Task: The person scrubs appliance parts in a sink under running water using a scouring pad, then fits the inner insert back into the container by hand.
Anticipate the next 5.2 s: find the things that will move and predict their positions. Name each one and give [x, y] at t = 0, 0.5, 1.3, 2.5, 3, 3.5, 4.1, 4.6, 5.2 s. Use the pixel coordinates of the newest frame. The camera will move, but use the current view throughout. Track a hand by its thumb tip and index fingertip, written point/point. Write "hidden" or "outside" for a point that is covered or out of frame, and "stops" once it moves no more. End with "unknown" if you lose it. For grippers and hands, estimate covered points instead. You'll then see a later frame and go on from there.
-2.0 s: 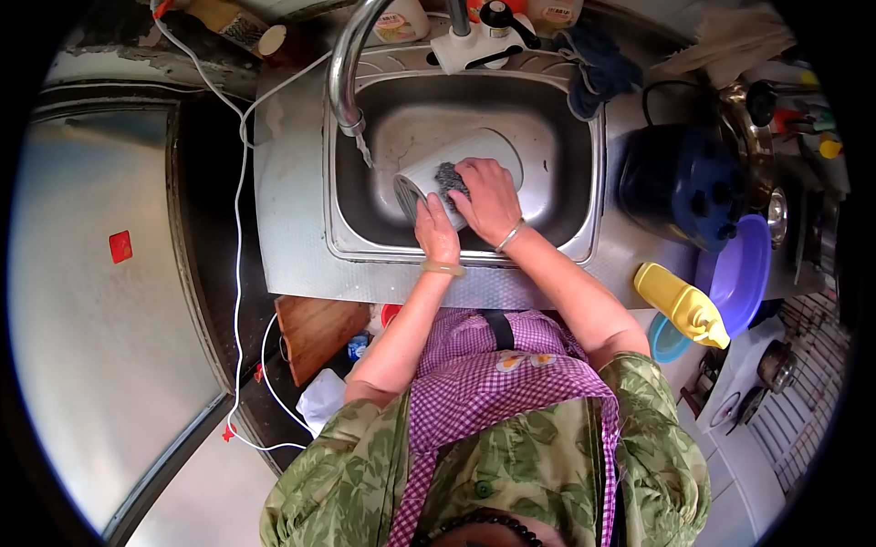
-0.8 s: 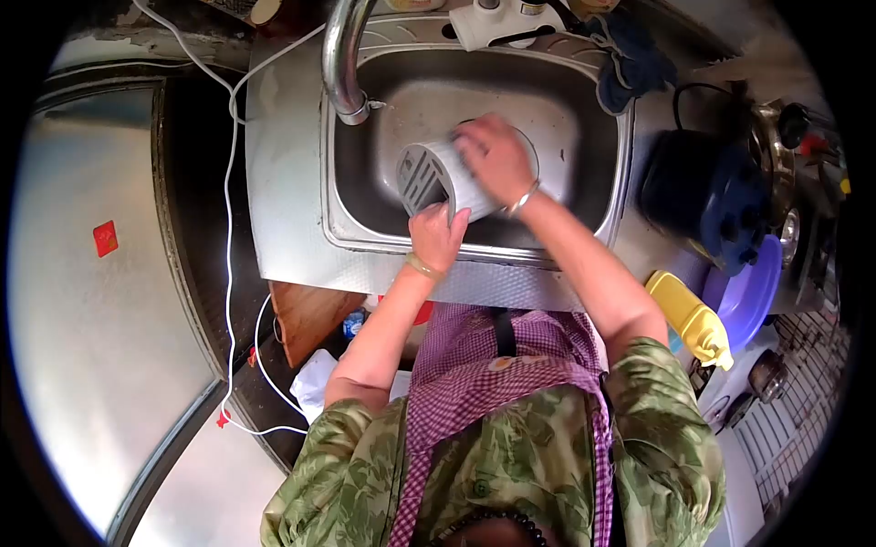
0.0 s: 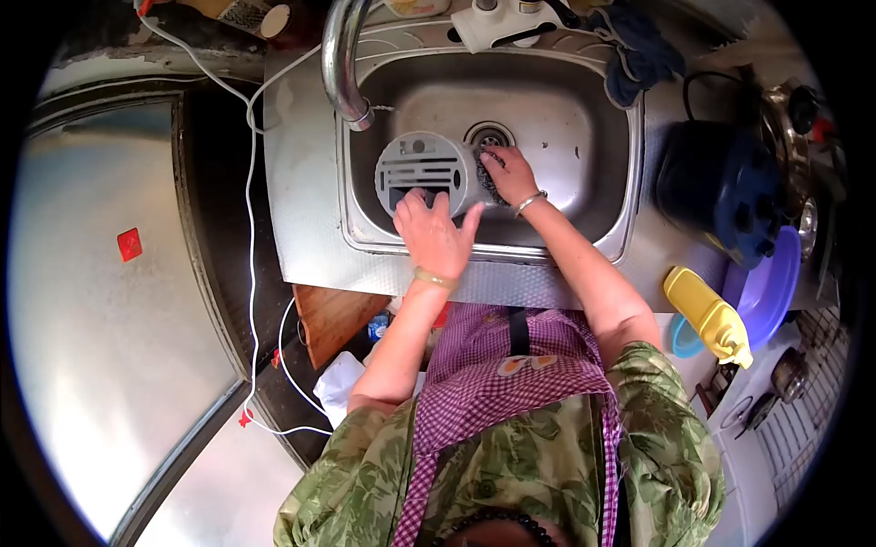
light gray cylindrical knife holder: [428, 175] [428, 178] [449, 173] [429, 172] [427, 177] [448, 173] [453, 193] [451, 168] [444, 166]
steel wool scouring pad: [490, 172] [469, 158] [513, 153] [476, 149] [466, 146] [473, 134] [463, 147] [499, 159] [497, 164]
left hand: [477, 208]/[446, 205] [457, 209]/[436, 212] [476, 223]/[454, 212] [467, 192]/[402, 168] [466, 205]/[408, 159] [482, 212]/[430, 158] [468, 244]/[443, 172] [484, 209]/[439, 145] [475, 204]/[433, 143]
right hand: [483, 156]/[485, 148] [462, 153]/[458, 137] [501, 134]/[500, 127] [471, 149]/[468, 137] [456, 139]/[453, 131] [467, 127]/[465, 125] [456, 150]/[448, 142] [498, 146]/[494, 140] [488, 144]/[488, 138]

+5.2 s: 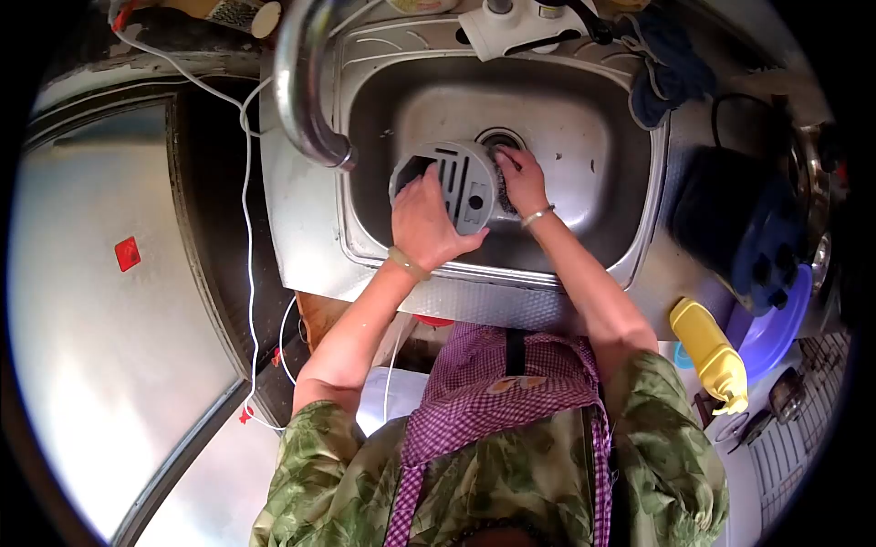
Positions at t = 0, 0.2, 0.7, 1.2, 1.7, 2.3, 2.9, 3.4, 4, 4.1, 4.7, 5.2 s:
light gray cylindrical knife holder: [446, 186] [455, 190] [468, 194] [447, 187] [432, 183] [456, 191] [466, 190] [454, 178] [458, 178] [464, 176] [453, 183] [466, 180]
steel wool scouring pad: [505, 178] [513, 179] [513, 179] [475, 169] [438, 146] [493, 196] [503, 195] [487, 127] [449, 178] [415, 196] [429, 175] [466, 136]
left hand: [479, 228]/[435, 160] [478, 236]/[452, 164] [504, 242]/[480, 183] [488, 218]/[466, 183] [478, 219]/[451, 181] [484, 233]/[474, 185] [506, 234]/[497, 210] [495, 228]/[482, 217] [500, 226]/[498, 205] [504, 219]/[503, 194] [505, 230]/[495, 221] [512, 233]/[506, 219]
right hand: [497, 157]/[497, 149] [501, 156]/[499, 148] [509, 169]/[505, 151] [462, 175]/[464, 161] [442, 149]/[435, 139] [490, 196]/[489, 187] [498, 197]/[497, 186] [479, 126]/[477, 117] [445, 179]/[440, 167] [414, 214]/[401, 202] [435, 175]/[426, 172] [466, 140]/[460, 134]

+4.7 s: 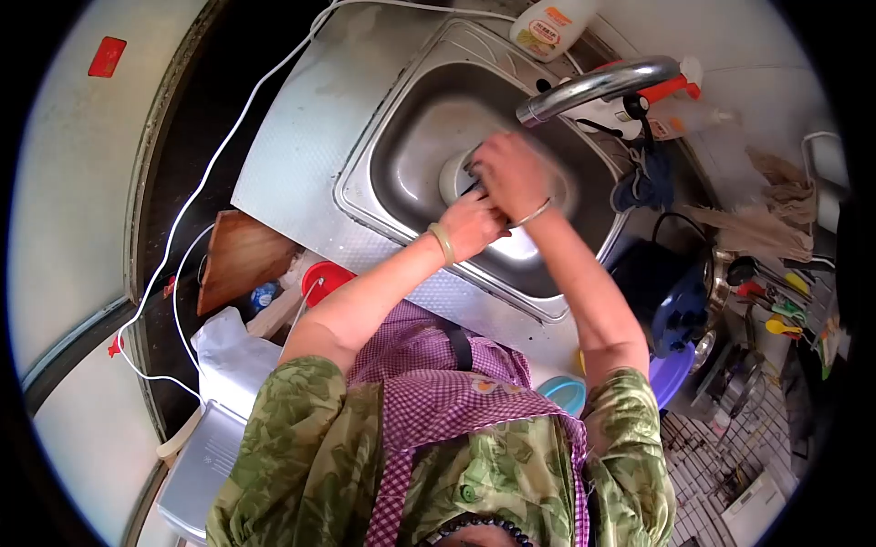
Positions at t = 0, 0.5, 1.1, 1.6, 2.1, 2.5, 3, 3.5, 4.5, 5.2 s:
light gray cylindrical knife holder: [483, 181] [492, 184] [495, 180] [494, 181] [491, 179] [493, 177] [493, 178] [484, 175] [513, 185] [525, 200]
steel wool scouring pad: [482, 164] [520, 153] [475, 182] [543, 144] [522, 157] [514, 150] [511, 156] [498, 154] [498, 196] [510, 230]
left hand: [508, 234]/[503, 225] [509, 240]/[509, 227] [518, 229]/[512, 219] [520, 233]/[513, 227] [520, 232]/[512, 226] [516, 230]/[510, 223] [516, 228]/[513, 219] [513, 227]/[510, 216] [489, 153]/[491, 142] [502, 174]/[504, 160]
right hand: [484, 167]/[482, 161] [517, 156]/[517, 150] [477, 192]/[470, 185] [536, 144]/[533, 135] [519, 161]/[522, 150] [513, 154]/[510, 142] [507, 156]/[505, 147] [501, 154]/[500, 145] [495, 196]/[495, 190] [504, 233]/[506, 226]

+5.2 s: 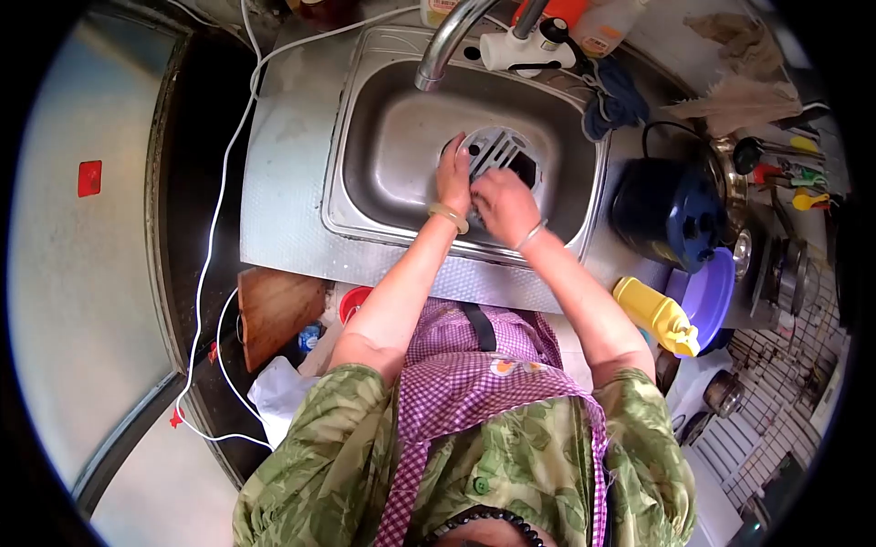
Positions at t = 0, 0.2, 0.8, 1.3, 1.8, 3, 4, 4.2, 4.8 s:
light gray cylindrical knife holder: [495, 164] [499, 171] [511, 171] [505, 169] [497, 164] [447, 169] [443, 166] [436, 165] [476, 156]
steel wool scouring pad: [483, 196] [506, 218] [538, 160] [544, 165] [565, 187] [478, 154] [468, 143] [490, 138] [494, 136]
left hand: [461, 148]/[462, 135] [467, 152]/[467, 138] [513, 170]/[481, 125] [506, 174]/[477, 129] [504, 168]/[479, 124] [433, 172]/[393, 139] [416, 175]/[388, 181] [412, 172]/[385, 169] [451, 176]/[446, 126]
right hand: [479, 201]/[478, 193] [504, 230]/[498, 221] [536, 157]/[539, 148] [537, 165]/[538, 156] [562, 181]/[563, 175] [474, 154]/[475, 145] [469, 151]/[469, 143] [495, 134]/[498, 127] [488, 138]/[488, 129]

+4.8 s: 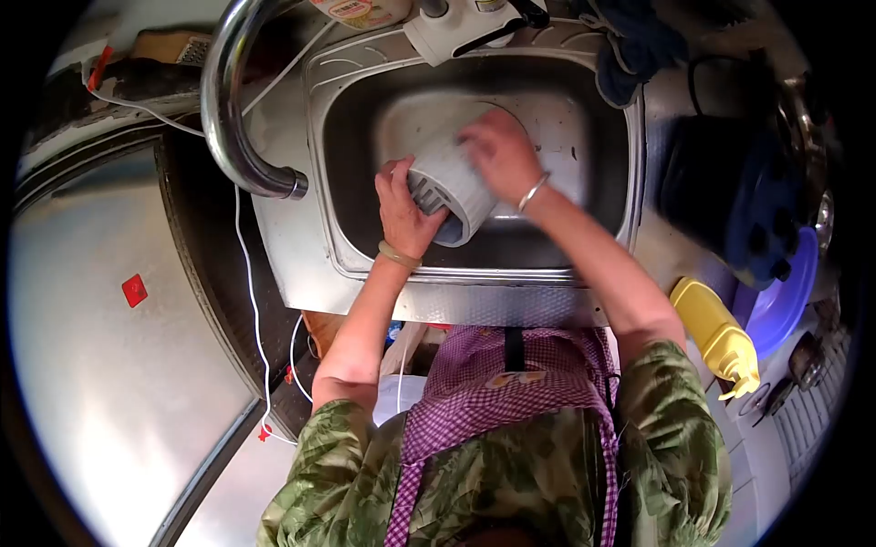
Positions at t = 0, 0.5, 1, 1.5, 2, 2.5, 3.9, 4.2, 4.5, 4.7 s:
light gray cylindrical knife holder: [463, 172] [460, 177] [464, 178] [467, 175] [459, 176] [457, 180] [450, 212] [424, 206] [407, 204] [402, 192]
steel wool scouring pad: [478, 141] [496, 124] [487, 150] [502, 124] [506, 130] [471, 143] [480, 157] [474, 169] hidden hidden
left hand: [443, 200]/[409, 155] [442, 215]/[436, 165] [437, 190]/[420, 141] [427, 208]/[436, 168] [415, 198]/[401, 157] [411, 204]/[421, 171] [414, 197]/[421, 174] [449, 230]/[406, 199] [436, 224]/[380, 181] [408, 197]/[360, 174]
right hand: [470, 147]/[468, 135] [484, 133]/[477, 124] [474, 151]/[468, 136] [484, 134]/[480, 127] [497, 125]/[495, 116] [465, 147]/[460, 136] [471, 162]/[470, 152] [462, 163]/[462, 153] [436, 174]/[432, 163] [430, 186]/[430, 173]

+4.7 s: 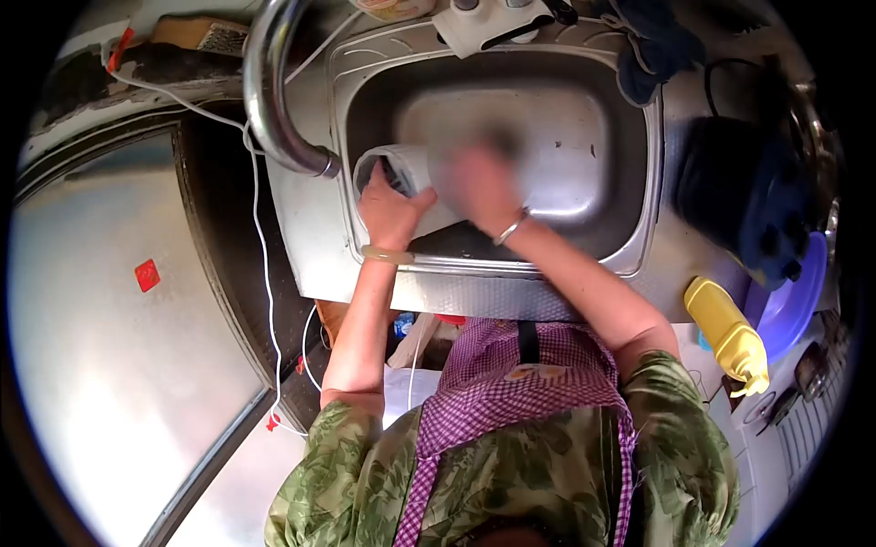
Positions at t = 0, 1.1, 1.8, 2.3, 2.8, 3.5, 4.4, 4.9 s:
light gray cylindrical knife holder: [424, 182] [448, 149] [453, 147] [447, 144] [461, 160] [452, 161] [461, 171] [465, 165]
steel wool scouring pad: hidden hidden [491, 109] [499, 139] [512, 126] [509, 156] [476, 135] [498, 137]
left hand: [430, 187]/[383, 163] [389, 179]/[414, 168] [398, 163]/[413, 161] [472, 161]/[418, 123] [498, 193]/[457, 132] [486, 194]/[451, 130] [492, 184]/[452, 121] [476, 203]/[459, 134]
right hand: [453, 177]/[453, 164] [445, 175]/[439, 167] [489, 107]/[483, 84] [494, 142]/[489, 119] [505, 129]/[500, 120] [509, 156]/[506, 134] [473, 125]/[465, 113] [494, 127]/[489, 125]

